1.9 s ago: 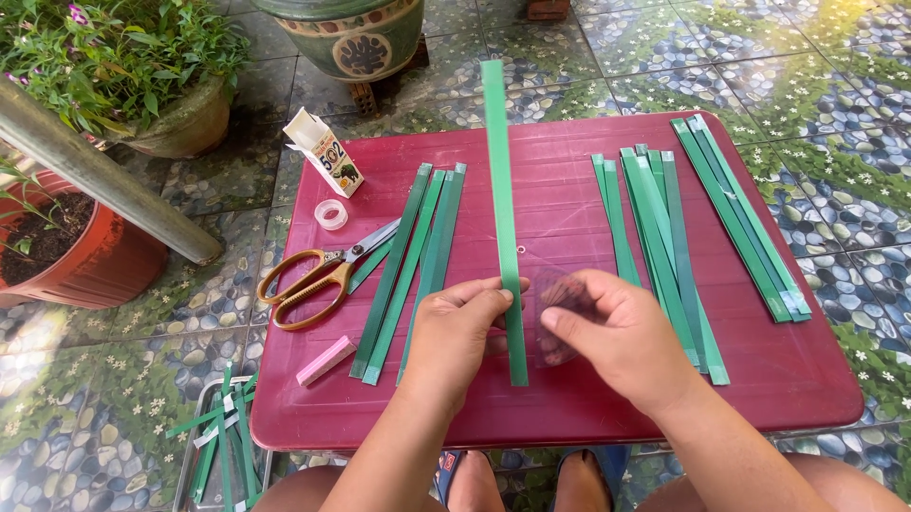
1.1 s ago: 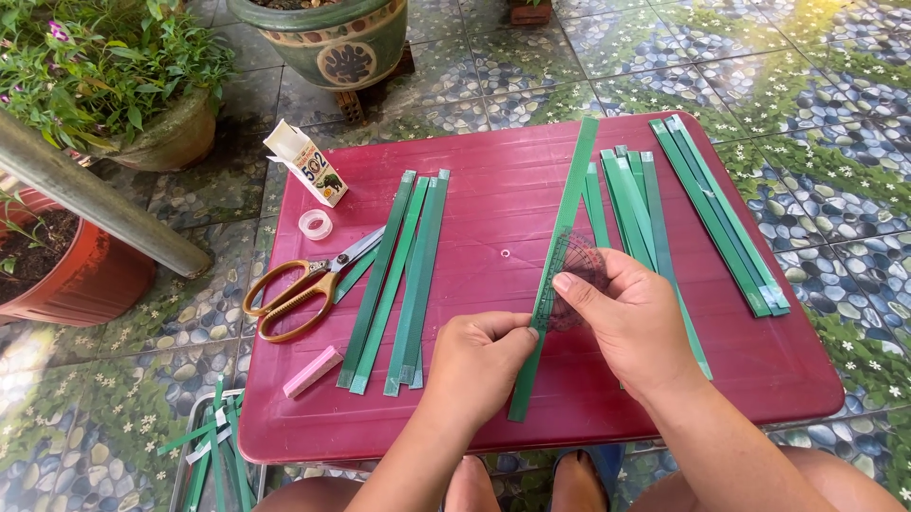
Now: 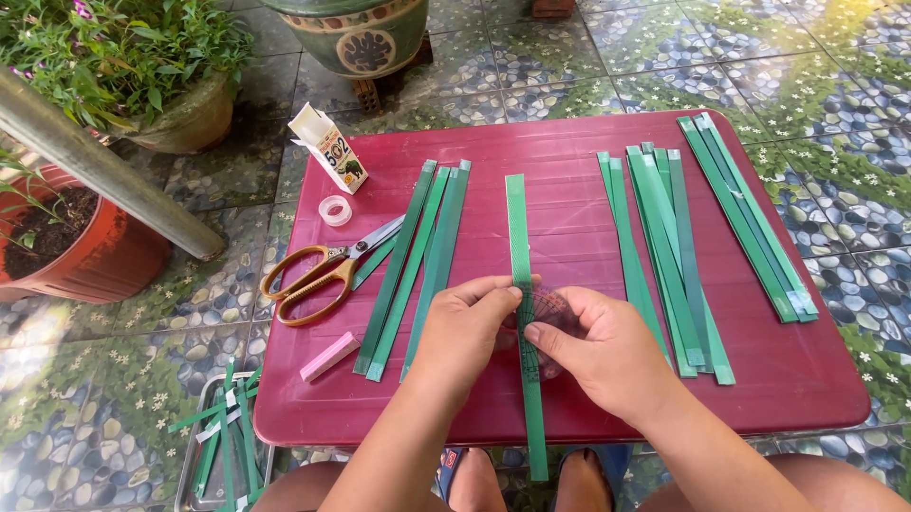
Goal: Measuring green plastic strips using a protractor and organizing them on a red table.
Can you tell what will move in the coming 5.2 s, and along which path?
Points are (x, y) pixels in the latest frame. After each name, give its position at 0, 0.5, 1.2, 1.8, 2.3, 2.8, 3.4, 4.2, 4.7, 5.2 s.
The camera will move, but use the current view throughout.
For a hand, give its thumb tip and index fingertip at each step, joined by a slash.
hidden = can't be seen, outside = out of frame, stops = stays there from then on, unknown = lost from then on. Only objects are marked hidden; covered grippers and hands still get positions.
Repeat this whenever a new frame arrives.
clear plastic protractor: (548, 330) (547, 334) (583, 301) (597, 282) (595, 284) (574, 328) (673, 285) (649, 273) (580, 308) (567, 322)
light green plastic strip: (527, 324) (525, 326) (522, 340) (557, 375) (557, 374) (519, 332) (656, 264) (656, 257) stops
dark green plastic strip: (447, 260) (447, 260) (447, 260) (447, 260) (447, 260) (447, 260) (447, 260) (439, 261) (520, 227) (536, 224)
left hand: (523, 292)/(532, 279) (524, 289)/(529, 281) (516, 302)/(527, 296) (543, 342)/(520, 357) (541, 342)/(521, 358) (504, 292)/(524, 281) (447, 297)/(419, 276) (433, 288)/(429, 274) (516, 280)/(523, 282) (533, 282)/(547, 280)
right hand: (528, 329)/(526, 324) (528, 332)/(523, 324) (565, 296)/(564, 292) (583, 276)/(578, 273) (580, 279)/(579, 278) (568, 304)/(553, 312) (676, 260)/(659, 273) (661, 245)/(637, 261) (569, 296)/(561, 289) (547, 310)/(538, 301)

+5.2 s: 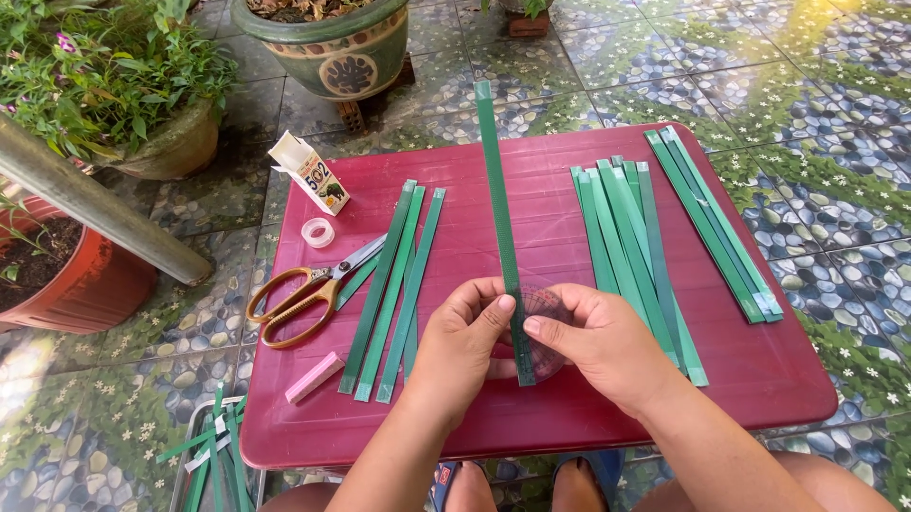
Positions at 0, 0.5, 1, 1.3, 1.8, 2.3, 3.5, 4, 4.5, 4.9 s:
clear plastic protractor: (542, 331) (547, 328) (547, 328) (548, 328) (544, 332) (533, 349) (532, 349) (577, 291) (574, 297) (561, 309)
dark green plastic strip: (505, 239) (522, 232) (521, 229) (523, 229) (520, 237) (493, 250) (488, 250) (546, 279) (556, 287) (539, 307)
left hand: (507, 294)/(522, 291) (518, 305)/(531, 292) (519, 304)/(531, 294) (519, 304)/(533, 295) (512, 304)/(526, 295) (500, 308)/(525, 298) (494, 308)/(521, 297) (523, 341)/(542, 336) (528, 347)/(551, 362) (512, 319)/(530, 300)
right hand: (523, 321)/(514, 312) (533, 313)/(522, 305) (531, 314)/(520, 306) (531, 315)/(521, 311) (527, 321)/(520, 319) (513, 337)/(506, 332) (514, 338)/(508, 333) (566, 282)/(565, 270) (565, 282)/(555, 276) (544, 301)/(540, 296)

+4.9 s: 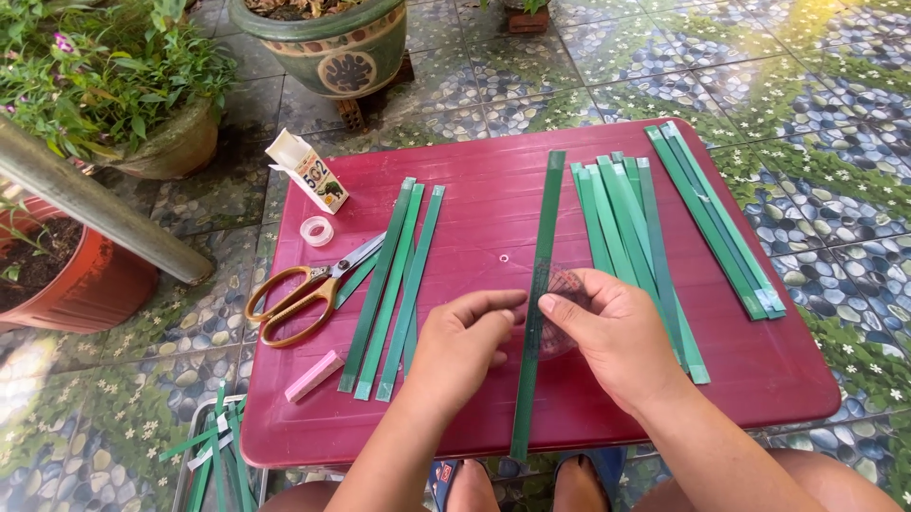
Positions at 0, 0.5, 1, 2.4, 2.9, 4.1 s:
clear plastic protractor: (559, 307) (519, 349) (520, 350) (575, 290) (544, 357) (629, 276)
dark green plastic strip: (537, 306) (498, 343) (500, 345) (528, 383) (520, 338) (640, 263)
left hand: (509, 318)/(528, 299) (494, 305)/(514, 289) (494, 305)/(513, 291) (530, 347)/(556, 362) (491, 295)/(501, 286) (399, 316)/(388, 303)
right hand: (542, 300)/(538, 294) (503, 341)/(497, 333) (501, 343)/(495, 336) (568, 274)/(559, 270) (533, 330)/(523, 338) (634, 252)/(621, 256)

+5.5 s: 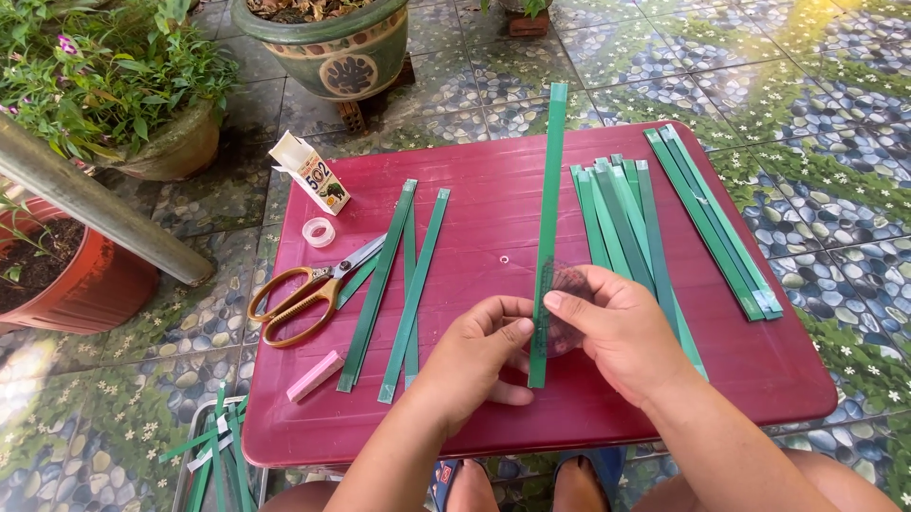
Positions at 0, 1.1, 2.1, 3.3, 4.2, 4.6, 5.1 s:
clear plastic protractor: (564, 310) (549, 321) (548, 325) (530, 344) (567, 304) (576, 292) (578, 295)
green plastic strip: (548, 239) (524, 232) (528, 229) (493, 247) (510, 262) (556, 282) (557, 292)
left hand: (528, 321)/(538, 314) (524, 314)/(527, 303) (523, 313)/(523, 311) (498, 309)/(529, 293) (506, 316)/(525, 308) (532, 342)/(560, 357) (541, 343)/(556, 344)
right hand: (548, 297)/(543, 290) (532, 309)/(521, 300) (531, 313)/(522, 306) (511, 333)/(502, 325) (551, 293)/(547, 280) (569, 275)/(562, 259) (565, 281)/(558, 272)

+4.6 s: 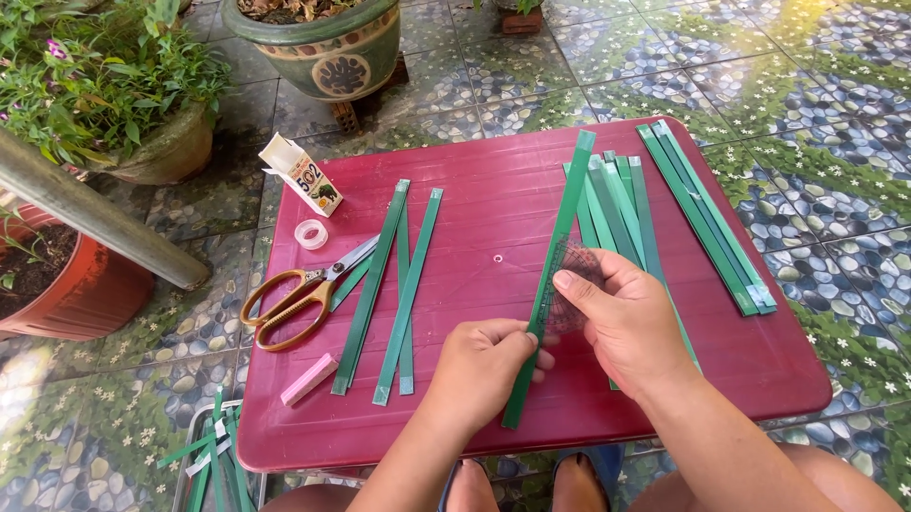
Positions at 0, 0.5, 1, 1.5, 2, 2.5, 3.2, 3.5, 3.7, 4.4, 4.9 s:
clear plastic protractor: (568, 290) (569, 293) (523, 337) (522, 343) (518, 344) (577, 280) (569, 288) (572, 287) (563, 326) (662, 277) (611, 290)
green plastic strip: (548, 280) (549, 290) (505, 330) (500, 336) (500, 338) (513, 368) (532, 382) (528, 378) (510, 353) (631, 249) (631, 249)
left hand: (524, 341)/(552, 356) (533, 342)/(549, 343) (499, 302)/(517, 289) (491, 303)/(509, 289) (492, 304)/(507, 288) (512, 331)/(538, 328) (527, 349)/(555, 360) (524, 344)/(552, 354) (496, 303)/(517, 295) (407, 320)/(386, 303) (404, 322)/(390, 309)
right hand: (560, 274)/(553, 258) (556, 279)/(549, 271) (502, 329)/(498, 319) (506, 339)/(495, 327) (506, 339)/(496, 327) (569, 271)/(564, 256) (557, 278)/(549, 271) (564, 272)/(555, 267) (547, 301)/(531, 298) (651, 256)/(649, 248) (606, 276)/(597, 268)

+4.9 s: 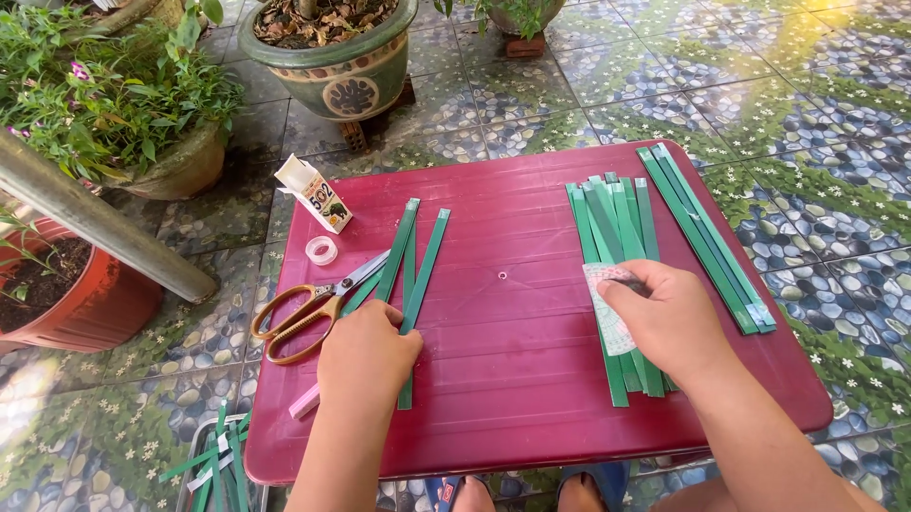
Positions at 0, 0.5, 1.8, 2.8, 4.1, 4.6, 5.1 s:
clear plastic protractor: (612, 307) (600, 307) (543, 334) (537, 345) (528, 360) (525, 362) (572, 307)
green plastic strip: (413, 311) (430, 309) (524, 255) (512, 245) (480, 261) (483, 259) (525, 283)
left hand: (410, 337)/(396, 324) (429, 326)/(427, 320) (511, 328)/(523, 307) (509, 330)/(517, 325) (492, 327)/(519, 311) (485, 330)/(518, 316) (506, 350)/(539, 350)
right hand: (606, 294)/(598, 286) (594, 291)/(585, 282) (527, 321)/(519, 314) (520, 335)/(510, 325) (504, 353)/(494, 339) (504, 358)/(499, 350) (563, 300)/(565, 278)

